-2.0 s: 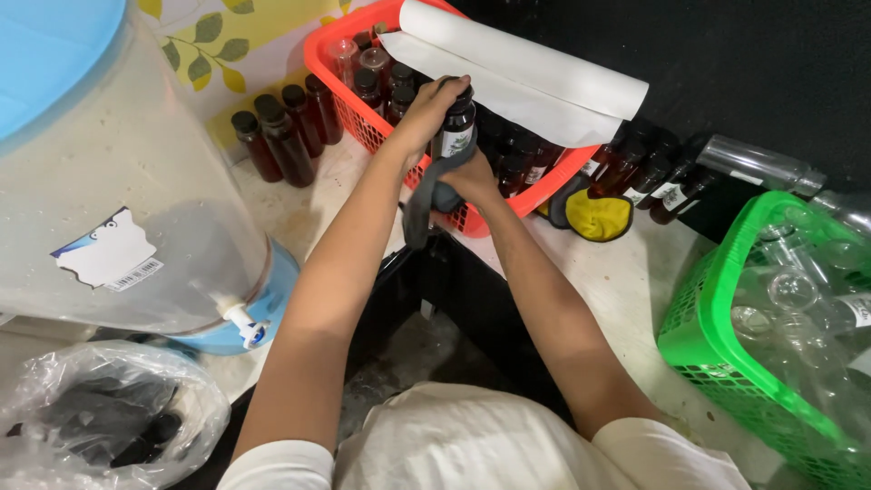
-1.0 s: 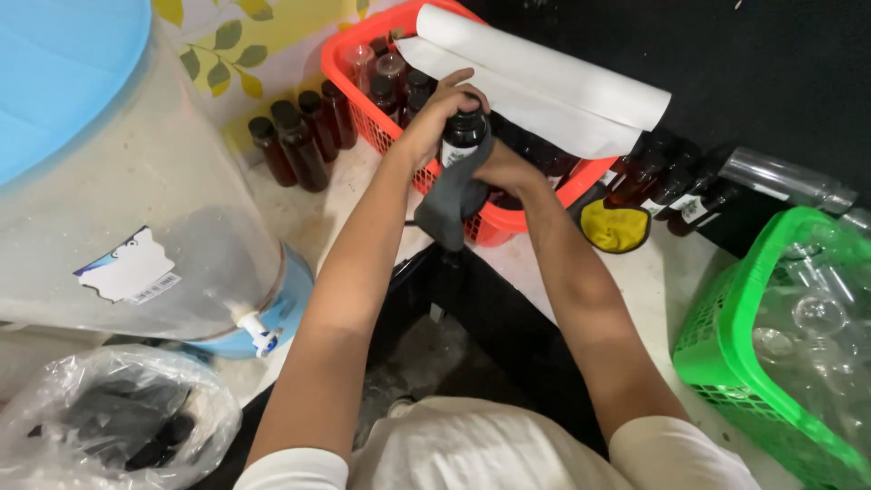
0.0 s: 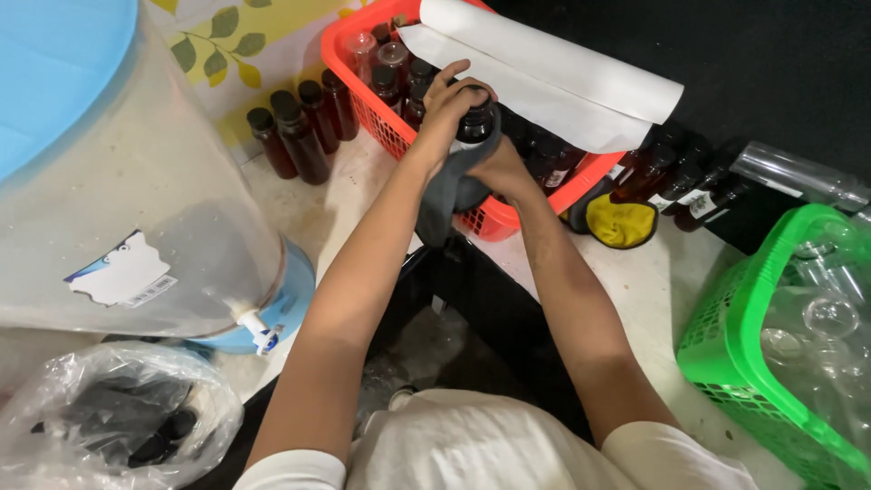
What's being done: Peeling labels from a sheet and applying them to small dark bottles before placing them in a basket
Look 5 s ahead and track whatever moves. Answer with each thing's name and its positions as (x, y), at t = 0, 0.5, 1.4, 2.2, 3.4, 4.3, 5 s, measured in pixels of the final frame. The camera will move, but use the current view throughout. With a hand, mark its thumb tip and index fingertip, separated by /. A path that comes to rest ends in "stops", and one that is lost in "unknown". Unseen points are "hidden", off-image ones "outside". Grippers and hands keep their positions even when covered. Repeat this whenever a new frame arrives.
dark bottle with black cap and white label: (472, 132) (475, 132) (470, 133) (468, 129) (468, 110) (470, 118) (470, 128)
dark gray cloth: (449, 188) (458, 196) (457, 207) (459, 200) (455, 159) (455, 166) (454, 203)
left hand: (481, 94)/(494, 99) (481, 92)/(496, 99) (474, 90)/(490, 97) (472, 88)/(490, 92) (473, 79)/(483, 75) (476, 87)/(490, 89) (478, 82)/(493, 93)
right hand: (448, 160)/(454, 134) (454, 169)/(464, 127) (450, 179)/(454, 149) (451, 177)/(452, 154) (450, 142)/(464, 86) (453, 148)/(462, 105) (452, 168)/(458, 147)

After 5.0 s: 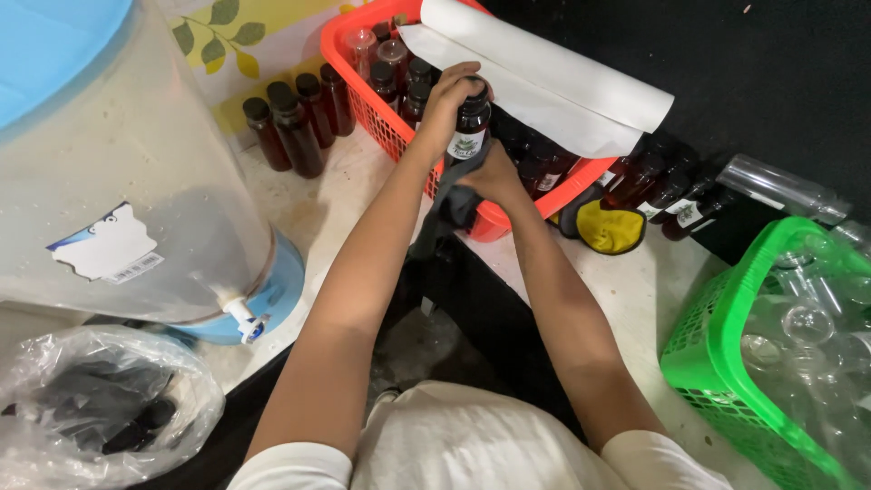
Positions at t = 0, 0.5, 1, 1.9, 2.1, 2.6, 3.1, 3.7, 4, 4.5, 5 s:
dark bottle with black cap and white label: (468, 129) (467, 128) (469, 115) (466, 124) (466, 112) (463, 133) (464, 117) (466, 129) (467, 109) (461, 137) (463, 118)
dark gray cloth: (449, 204) (447, 191) (453, 167) (454, 187) (449, 162) (450, 215) (445, 172) (448, 197) (451, 167) (447, 213) (446, 173)
right hand: (448, 169)/(455, 148) (447, 163)/(450, 138) (458, 145)/(461, 113) (458, 162)/(453, 127) (452, 143)/(447, 103) (449, 187)/(449, 171) (447, 145)/(447, 109) (449, 174)/(453, 150) (451, 142)/(451, 87) (435, 187)/(451, 157) (442, 153)/(445, 126)

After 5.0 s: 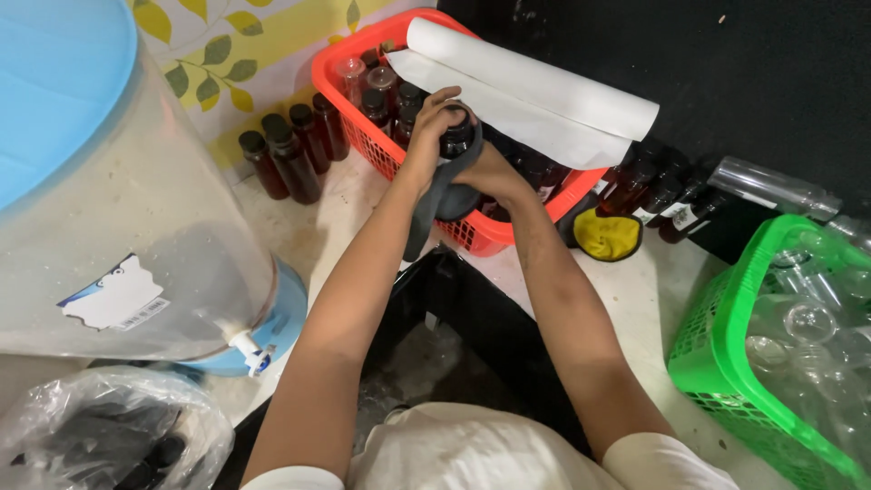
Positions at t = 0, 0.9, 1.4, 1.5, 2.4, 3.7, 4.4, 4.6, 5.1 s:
dark bottle with black cap and white label: (456, 143) (456, 141) (452, 158) (451, 157) (451, 157) (450, 152) (447, 163) stops
dark gray cloth: (442, 196) (447, 195) (439, 235) (439, 234) (443, 228) (442, 215) (438, 235) (435, 237) (430, 221)
right hand: (438, 177)/(439, 151) (440, 175)/(441, 136) (436, 201)/(440, 178) (434, 199)/(439, 177) (433, 207)/(462, 154) (441, 194)/(457, 146) (426, 209)/(437, 179) (431, 202)/(436, 185) (435, 194)/(431, 166)

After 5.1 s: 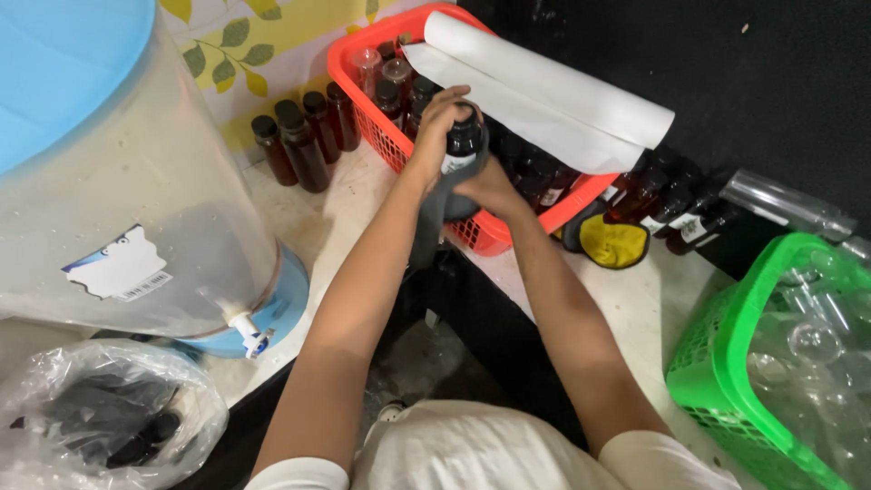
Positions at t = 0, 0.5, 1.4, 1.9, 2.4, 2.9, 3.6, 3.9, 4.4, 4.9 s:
dark bottle with black cap and white label: (461, 147) (466, 145) (462, 145) (464, 133) (457, 149) (463, 132) (461, 122) (464, 141) (478, 125) (476, 136)
dark gray cloth: (442, 207) (451, 226) (452, 226) (442, 189) (446, 225) (441, 194) (454, 169) (451, 200) (465, 179) (454, 201)
left hand: (466, 110)/(482, 116) (474, 102)/(487, 109) (468, 100)/(481, 110) (472, 97)/(482, 104) (467, 98)/(477, 108) (471, 97)/(476, 102) (475, 91)/(479, 84) (480, 105)/(488, 90) (490, 94)/(493, 92) (489, 96)/(495, 101)
right hand: (449, 180)/(447, 152) (448, 199)/(453, 161) (446, 188)/(450, 173) (446, 167)/(447, 124) (449, 202)/(449, 168) (429, 164)/(466, 115) (434, 151)/(471, 97) (443, 183)/(464, 147) (446, 156)/(482, 104) (443, 182)/(458, 147)

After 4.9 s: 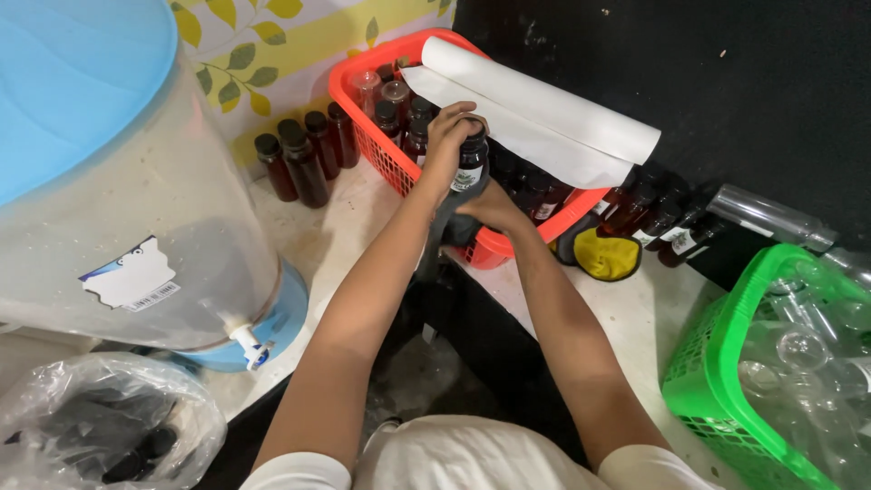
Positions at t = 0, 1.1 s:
right hand: (437, 207)/(452, 172) (453, 195)/(476, 142)

